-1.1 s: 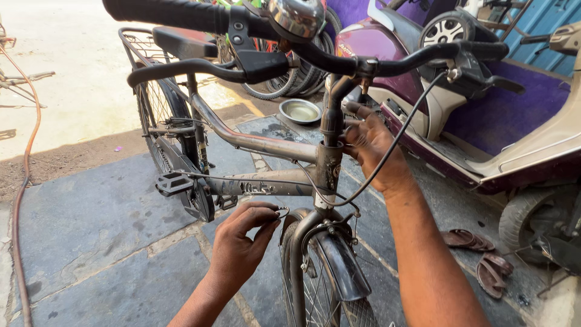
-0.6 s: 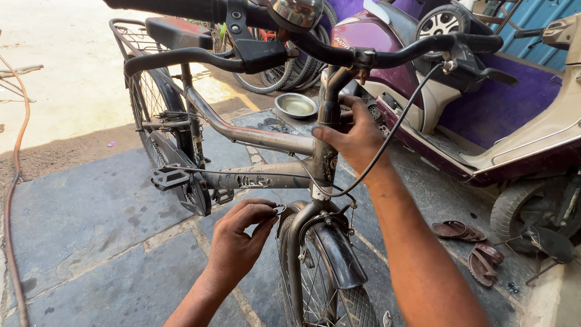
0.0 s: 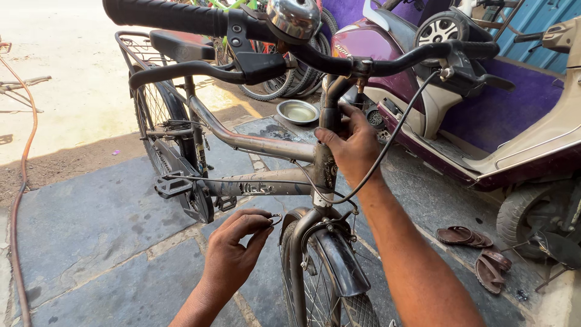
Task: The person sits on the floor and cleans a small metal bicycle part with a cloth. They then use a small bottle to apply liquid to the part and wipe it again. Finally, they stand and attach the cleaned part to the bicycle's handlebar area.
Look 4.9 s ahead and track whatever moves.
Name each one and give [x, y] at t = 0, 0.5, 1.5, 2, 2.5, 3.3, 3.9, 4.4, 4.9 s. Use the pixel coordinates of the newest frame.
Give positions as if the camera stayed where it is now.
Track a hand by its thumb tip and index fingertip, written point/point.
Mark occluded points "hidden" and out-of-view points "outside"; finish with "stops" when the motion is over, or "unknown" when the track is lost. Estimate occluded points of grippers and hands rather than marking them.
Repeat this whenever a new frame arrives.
small metal bearing ring: [275, 219] [278, 219] [274, 221] [277, 225] [276, 227] [275, 226] stops
dark metal headset collar: [330, 119] [327, 119] [328, 116] [327, 121] [325, 112] [321, 111] [324, 115] [329, 114] [325, 113]
right hand: [315, 131]/[330, 110] [316, 130]/[321, 109] [315, 130]/[331, 110] [315, 130]/[324, 110] [334, 110]/[329, 98] [327, 129]/[323, 110] [331, 130]/[322, 105] [323, 130]/[330, 104] [319, 128]/[318, 103]

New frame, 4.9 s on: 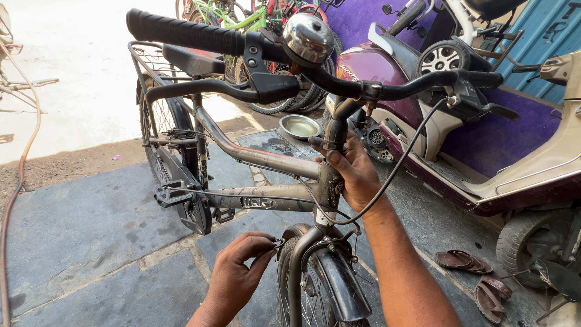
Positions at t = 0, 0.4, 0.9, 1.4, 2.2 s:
small metal bearing ring: [279, 243] [301, 129] [309, 144] [308, 142] [327, 141]
left hand: [274, 251]/[274, 247] [298, 130]/[296, 127] [300, 139]/[300, 136] [298, 138]/[299, 136] [316, 144]/[315, 139]
right hand: [331, 149]/[329, 125] [337, 145]/[348, 130] [339, 148]/[328, 134] [347, 146]/[328, 133] [348, 140]/[335, 138]

